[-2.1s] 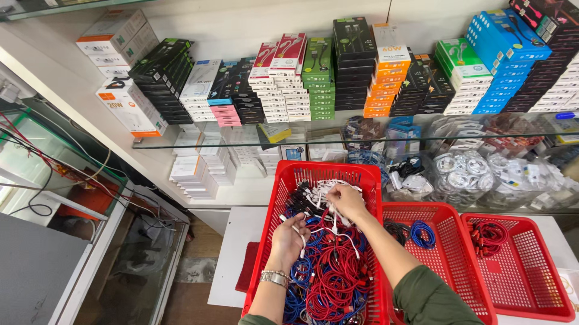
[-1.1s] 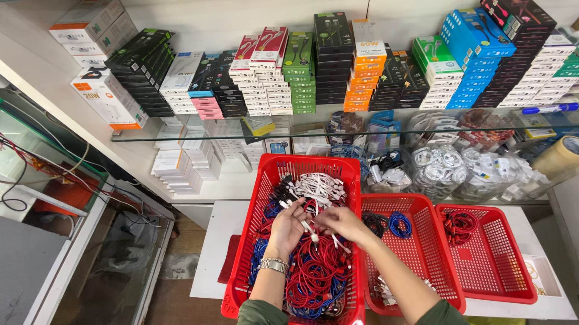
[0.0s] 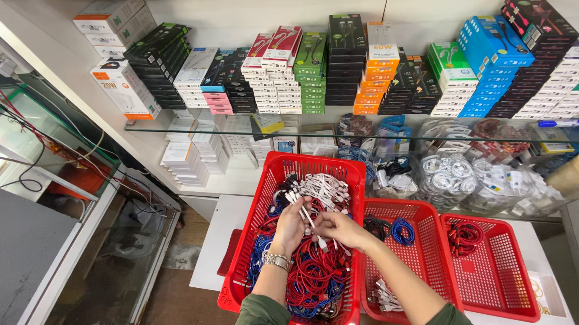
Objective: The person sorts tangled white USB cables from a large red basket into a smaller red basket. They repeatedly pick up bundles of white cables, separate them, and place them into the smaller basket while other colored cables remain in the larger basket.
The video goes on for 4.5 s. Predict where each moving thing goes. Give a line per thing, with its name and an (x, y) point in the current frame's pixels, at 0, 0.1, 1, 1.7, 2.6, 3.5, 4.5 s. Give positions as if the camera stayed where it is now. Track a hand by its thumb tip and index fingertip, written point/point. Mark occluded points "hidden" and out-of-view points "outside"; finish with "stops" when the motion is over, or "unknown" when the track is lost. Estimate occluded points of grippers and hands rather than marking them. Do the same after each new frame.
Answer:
bundle of short white USB cables: (305, 215) (303, 217) (267, 224) (266, 225) (277, 205) (308, 208) (284, 217)
left hand: (299, 197)/(309, 199) (296, 202)/(306, 205) (262, 204)/(270, 203) (263, 210)/(270, 207) (266, 189)/(275, 188) (307, 191)/(316, 189) (276, 201)/(287, 199)
right hand: (314, 231)/(315, 232) (318, 223)/(316, 222) (302, 219)/(307, 219) (292, 190)/(291, 189) (334, 202)/(333, 204) (336, 175)/(333, 179) (323, 204)/(325, 203)

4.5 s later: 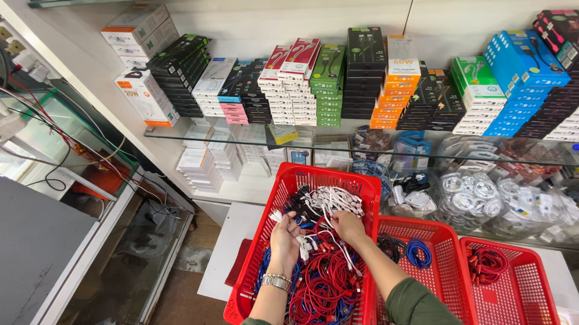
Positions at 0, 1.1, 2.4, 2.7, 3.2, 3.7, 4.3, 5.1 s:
bundle of short white USB cables: (292, 231) (319, 228) (312, 228) (316, 230) (318, 229) (318, 227) (316, 225) (302, 225)
left hand: (285, 214)/(296, 214) (318, 212)/(330, 219) (298, 207)/(312, 210) (309, 209)/(318, 215) (321, 215)/(325, 219) (314, 210)/(324, 218) (318, 210)/(327, 217) (296, 205)/(305, 208)
right hand: (332, 219)/(334, 218) (322, 225)/(327, 238) (331, 222)/(320, 208) (327, 247)/(314, 233) (329, 218)/(325, 207) (325, 220)/(323, 221) (321, 223)/(317, 228) (327, 188)/(323, 184)

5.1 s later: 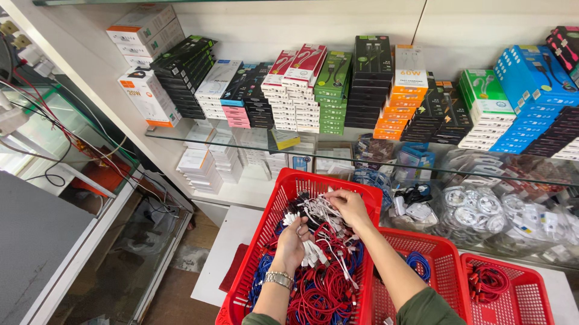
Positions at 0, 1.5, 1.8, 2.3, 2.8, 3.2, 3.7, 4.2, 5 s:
bundle of short white USB cables: (302, 238) (300, 232) (303, 235) (320, 230) (298, 234) (298, 236) (311, 230) (310, 233) (316, 235)
left hand: (298, 218)/(307, 221) (288, 214)/(295, 217) (294, 216)/(301, 220) (311, 212)/(325, 212) (284, 217)/(293, 221) (287, 218)/(295, 222) (305, 206)/(311, 213) (304, 211)/(313, 216) (311, 216)/(319, 221)
right hand: (330, 201)/(326, 197) (337, 221)/(335, 211) (335, 206)/(332, 200) (321, 219)/(321, 202) (316, 243)/(317, 242) (335, 223)/(322, 217) (318, 209)/(322, 205) (319, 242)/(320, 238) (323, 240)/(324, 239)

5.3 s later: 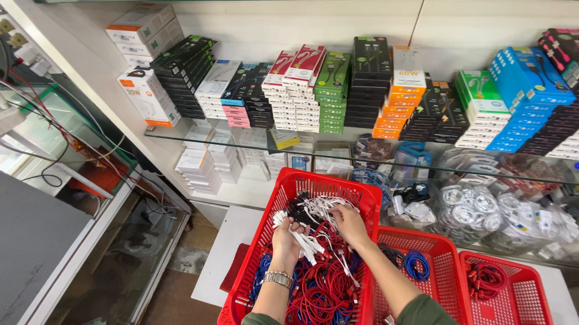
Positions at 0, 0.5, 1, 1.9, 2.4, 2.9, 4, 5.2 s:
bundle of short white USB cables: (298, 236) (296, 233) (311, 227) (297, 232) (313, 229) (319, 238) (296, 228) (327, 242)
left hand: (285, 216)/(292, 221) (284, 215)/(291, 218) (299, 209)/(317, 210) (287, 213)/(293, 216) (306, 211)/(317, 211) (312, 214)/(323, 218) (286, 209)/(295, 212) (327, 221)/(339, 229)
right hand: (333, 215)/(333, 211) (323, 195)/(322, 190) (318, 233)/(309, 217) (330, 223)/(331, 217) (316, 214)/(314, 211) (325, 222)/(322, 209) (324, 210)/(324, 204) (333, 224)/(332, 221)

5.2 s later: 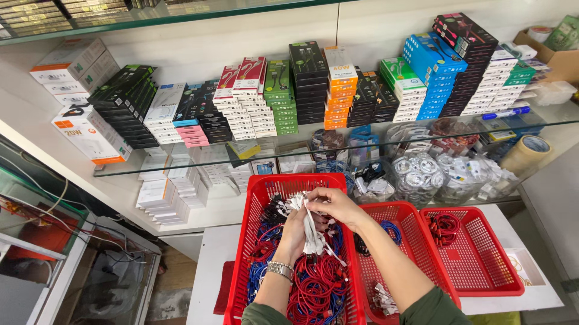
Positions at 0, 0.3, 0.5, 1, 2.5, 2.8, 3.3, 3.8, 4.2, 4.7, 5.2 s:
bundle of short white USB cables: (308, 224) (306, 230) (314, 239) (398, 270) (495, 257) (498, 252) (485, 254) (438, 256) (483, 260) (459, 254) (465, 255)
thin yellow rubber band: hidden hidden hidden hidden hidden hidden (485, 238) (482, 233) (511, 254) (483, 235) (477, 242)
left hand: (304, 205)/(315, 210) (304, 214)/(312, 216) (316, 221)/(322, 225) (407, 248)/(410, 255) (492, 237)/(497, 245) (494, 232)/(500, 240) (474, 230)/(482, 234) (448, 248)/(446, 249) (478, 266)/(470, 265) (450, 234)/(458, 239) (486, 256)/(474, 248)
right hand: (309, 205)/(307, 203) (308, 207)/(307, 196) (312, 213)/(303, 197) (391, 231)/(394, 234) (511, 259)/(505, 255) (524, 255)/(525, 255) (496, 228)/(488, 233) (494, 239)/(472, 221) (511, 279)/(494, 253) (527, 223)/(528, 238) (490, 243)/(460, 229)

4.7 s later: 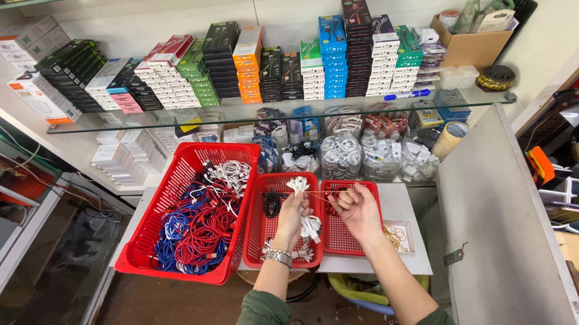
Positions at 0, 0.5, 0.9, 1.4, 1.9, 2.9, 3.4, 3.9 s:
bundle of short white USB cables: (304, 208) (293, 204) (284, 210) (273, 205) (274, 232) (277, 242) stops
thin yellow rubber band: (318, 191) (304, 195) (300, 200) (268, 193) (264, 228) hidden hidden hidden
left hand: (299, 191)/(307, 196) (308, 205)/(306, 201) (301, 213)/(297, 206) (270, 193)/(269, 186) (262, 230)/(256, 216) (259, 222)/(262, 218) (201, 182)/(206, 180) (195, 171)/(202, 168)
right hand: (354, 184)/(351, 195) (308, 194)/(299, 185) (294, 201)/(290, 195) (284, 193)/(289, 180) (288, 242)/(283, 227) (269, 216)/(267, 212) (228, 182)/(229, 179) (229, 175)/(229, 174)

